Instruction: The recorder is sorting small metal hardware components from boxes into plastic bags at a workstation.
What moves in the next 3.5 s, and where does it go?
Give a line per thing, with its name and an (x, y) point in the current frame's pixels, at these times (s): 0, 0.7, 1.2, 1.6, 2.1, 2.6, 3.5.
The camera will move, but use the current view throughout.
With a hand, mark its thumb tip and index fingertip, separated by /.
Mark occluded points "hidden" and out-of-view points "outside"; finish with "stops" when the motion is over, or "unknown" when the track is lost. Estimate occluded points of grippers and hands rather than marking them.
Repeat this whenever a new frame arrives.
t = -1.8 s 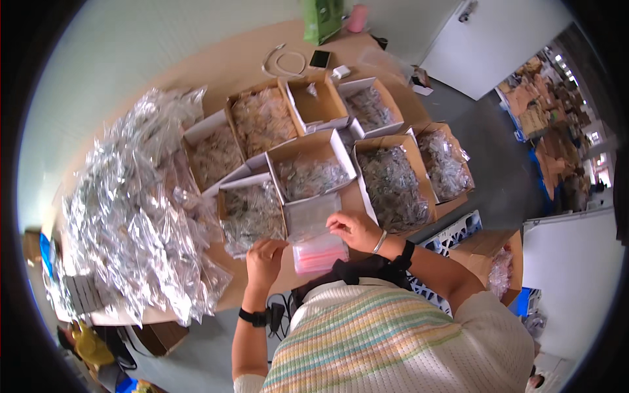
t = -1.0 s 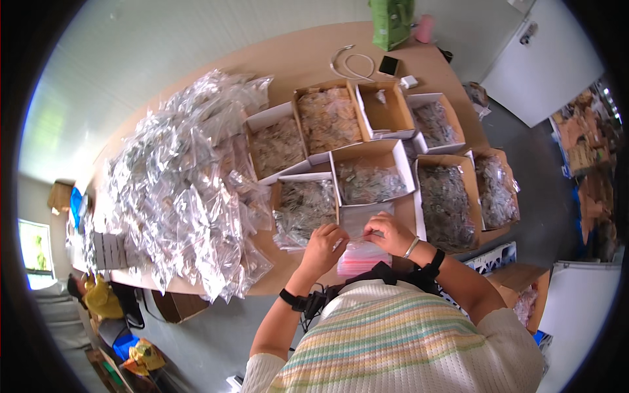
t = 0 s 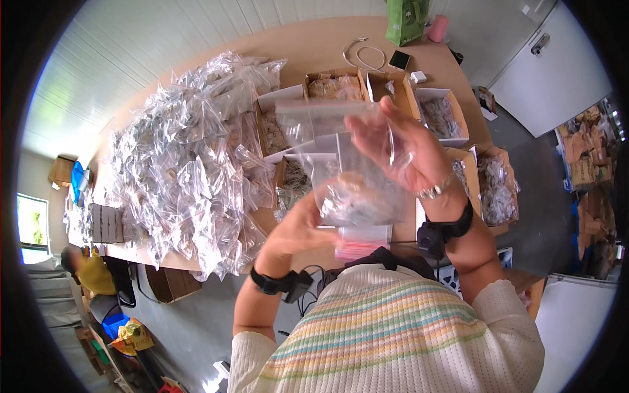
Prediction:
clear zip bag of hardware packets: (346, 165) (358, 167) (364, 186) (354, 187) (351, 181) (359, 174) (349, 181)
left hand: (350, 234)/(352, 186) (337, 198)/(341, 189) (345, 200)/(348, 193) (320, 191)/(331, 187) (309, 192)/(323, 192) (347, 200)/(345, 186) (332, 186)/(333, 174)
right hand: (390, 99)/(373, 107) (380, 157)/(359, 138) (368, 179)/(353, 155) (360, 191)/(348, 179) (376, 195)/(350, 169) (382, 172)/(359, 168) (371, 200)/(358, 166)

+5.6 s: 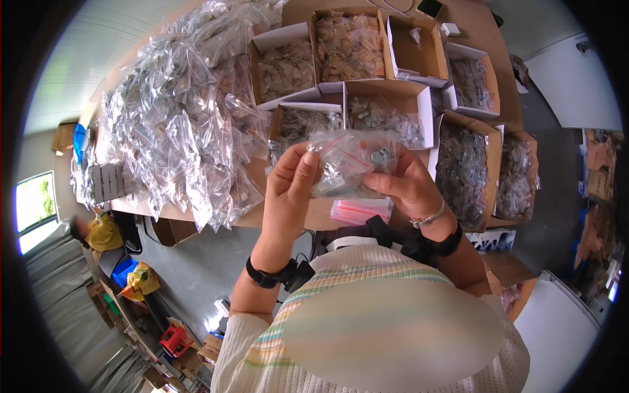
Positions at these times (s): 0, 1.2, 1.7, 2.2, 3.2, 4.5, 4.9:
clear zip bag of hardware packets: (351, 164) (346, 154) (357, 149) (377, 155) (368, 162) stops
left hand: (312, 161)/(321, 147) (327, 166)/(328, 136) (364, 214)/(385, 189) (318, 148)/(349, 150) (317, 157)/(330, 143) (357, 192)/(338, 146) (350, 185)/(337, 145)
right hand: (372, 183)/(362, 146) (399, 194)/(365, 133) (398, 115)/(348, 115) (433, 108)/(374, 93) (423, 138)/(389, 135) (396, 180)/(395, 165) (403, 174)/(399, 164)

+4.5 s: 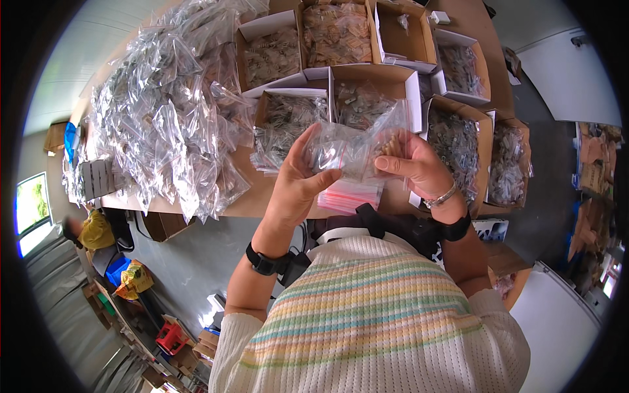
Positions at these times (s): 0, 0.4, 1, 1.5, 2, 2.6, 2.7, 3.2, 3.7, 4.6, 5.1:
clear zip bag of hardware packets: (356, 149) (354, 148) (345, 172) (346, 172) (346, 170) (341, 171) (342, 172) (340, 161) (341, 159) (353, 149) (350, 148)
small packet of metal fittings: hidden hidden hidden (379, 106) (367, 102) (349, 156) (346, 160) hidden hidden hidden hidden
left hand: (341, 174)/(322, 128) (333, 167)/(320, 127) (334, 188)/(322, 145) (331, 166)/(338, 163) (342, 167)/(334, 166) (339, 164)/(333, 160) (338, 164)/(332, 160) (322, 159)/(317, 158) (321, 159)/(321, 151) (325, 154)/(326, 151) (336, 152)/(336, 146)
right hand: (382, 162)/(381, 146) (389, 155)/(385, 145) (362, 183)/(354, 174) (380, 111)/(379, 104) (375, 109)/(385, 108) (352, 161)/(346, 150) (345, 165)/(340, 156) (356, 156)/(358, 145) (349, 179)/(356, 169) (379, 157)/(382, 151) (369, 151)/(370, 146)

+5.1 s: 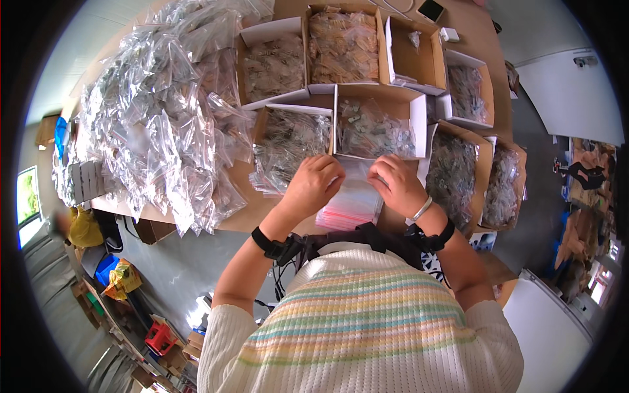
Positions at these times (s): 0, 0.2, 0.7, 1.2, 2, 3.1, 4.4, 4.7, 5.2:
clear zip bag of hardware packets: (356, 177) (358, 180) (357, 183) (66, 105) hidden hidden hidden hidden hidden
clear zip bag: hidden hidden hidden hidden hidden (354, 192) (353, 219) (355, 207) (347, 194)
right hand: (375, 181)/(376, 176) (375, 183)/(375, 179) (366, 178)/(373, 176) (382, 158)/(390, 148) (359, 198)/(359, 179) (360, 194)/(361, 188) (357, 208)/(360, 198) (376, 207)/(378, 205) (441, 157)/(446, 148)

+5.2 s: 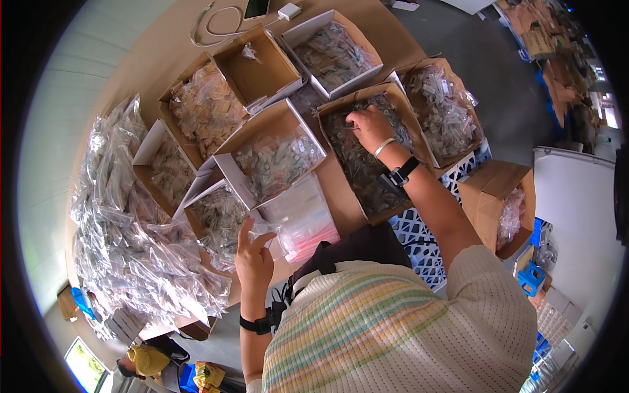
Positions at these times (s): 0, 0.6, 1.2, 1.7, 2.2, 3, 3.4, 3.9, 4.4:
clear zip bag: (278, 234) (282, 234) (289, 237) (288, 239) (286, 241) (284, 233) (284, 231) (283, 220) (280, 214)
handful of small hardware packets: (352, 123) (438, 86) (430, 102) (441, 99) (334, 52) (333, 57) (321, 41) (264, 51) (299, 221)
left hand: (259, 247)/(269, 234) (258, 242)/(262, 233) (266, 238)/(269, 235) (265, 239)/(268, 234) (267, 242)/(273, 236) (267, 237)/(273, 230) (266, 236)/(272, 228) (269, 232)/(273, 219) (277, 231)/(271, 207)
right hand: (355, 129)/(352, 117) (433, 88)/(435, 91) (429, 107)/(432, 105) (445, 86)/(429, 70) (318, 62)/(329, 60) (338, 66)/(337, 63) (311, 48)/(314, 45) (260, 60)/(271, 53) (279, 214)/(284, 228)

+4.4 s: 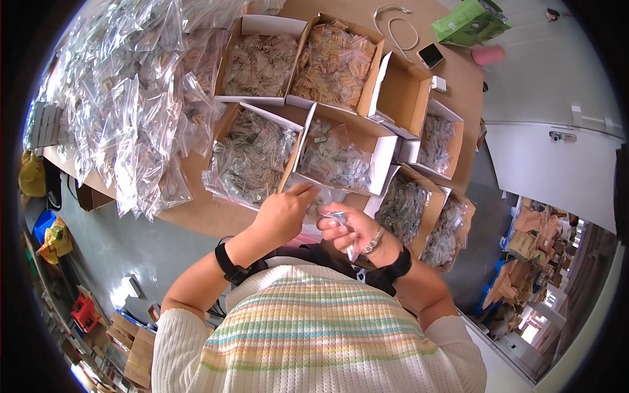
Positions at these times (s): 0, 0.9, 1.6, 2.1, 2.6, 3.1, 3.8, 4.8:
clear zip bag: (316, 201) (298, 202) (304, 198) (303, 199) (293, 205) (297, 203) (299, 202) (300, 218)
small packets of dowels and fittings: hidden (353, 142) (338, 90) (339, 93) (333, 97) (341, 89) (263, 79) (264, 124)
left hand: (299, 210)/(316, 190) (274, 213)/(294, 186) (279, 213)/(298, 187) (279, 212)/(299, 188) (272, 212)/(296, 186) (276, 215)/(298, 186) (279, 213)/(300, 187) (282, 231)/(302, 205)
right hand: (327, 204)/(322, 217) (347, 141)/(351, 142) (334, 68)/(331, 70) (326, 91)/(338, 92) (330, 100)/(334, 99) (335, 74)/(335, 81) (262, 91)/(264, 84) (263, 127)/(265, 124)

